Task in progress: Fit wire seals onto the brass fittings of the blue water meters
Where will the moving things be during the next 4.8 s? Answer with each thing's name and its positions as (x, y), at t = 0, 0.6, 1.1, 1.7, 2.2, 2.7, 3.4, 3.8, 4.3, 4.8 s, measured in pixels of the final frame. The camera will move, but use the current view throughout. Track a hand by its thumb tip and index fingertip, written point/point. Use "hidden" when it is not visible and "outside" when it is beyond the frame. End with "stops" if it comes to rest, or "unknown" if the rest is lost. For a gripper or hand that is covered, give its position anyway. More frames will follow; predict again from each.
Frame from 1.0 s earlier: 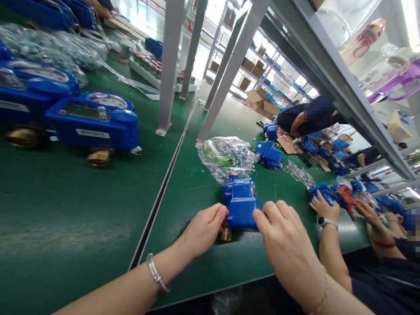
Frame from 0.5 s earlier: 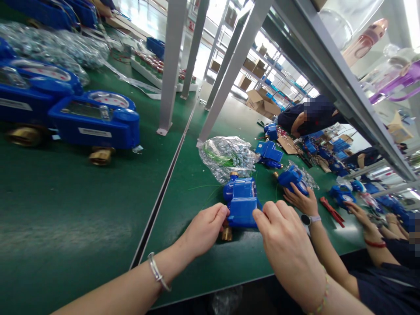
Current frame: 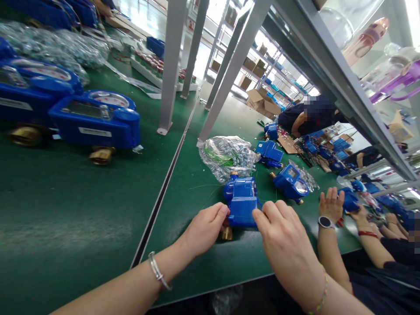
blue water meter with brass fittings: (240, 204) (243, 202) (252, 198) stops
small pale blue seal with green wire: hidden hidden (263, 241) (262, 246) (259, 247) (256, 248) (255, 249) (252, 248) (248, 244) (247, 241)
left hand: (229, 207)/(230, 221) (218, 217)/(217, 225) (238, 258)/(231, 259) (250, 238)/(242, 242) (244, 243)/(241, 248) (246, 244)/(242, 249) (247, 245)/(243, 251) (249, 242)/(245, 242) (253, 246)/(251, 244) (252, 242)/(252, 242)
right hand: (263, 225)/(256, 225) (254, 227)/(244, 216) (269, 241)/(269, 238) (263, 252)/(273, 243) (255, 256)/(269, 242) (254, 258)/(267, 243) (253, 258)/(267, 243) (248, 256)/(266, 237) (247, 256)/(276, 239) (247, 253)/(247, 241)

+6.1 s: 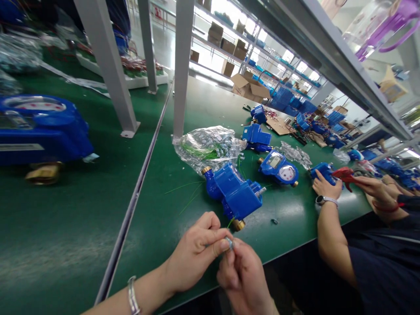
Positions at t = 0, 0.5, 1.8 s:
left hand: (231, 242)/(231, 260) (231, 240)/(230, 257) (227, 232)/(221, 252)
right hand: (234, 245)/(225, 263) (231, 251)/(230, 244) (225, 254)/(220, 252)

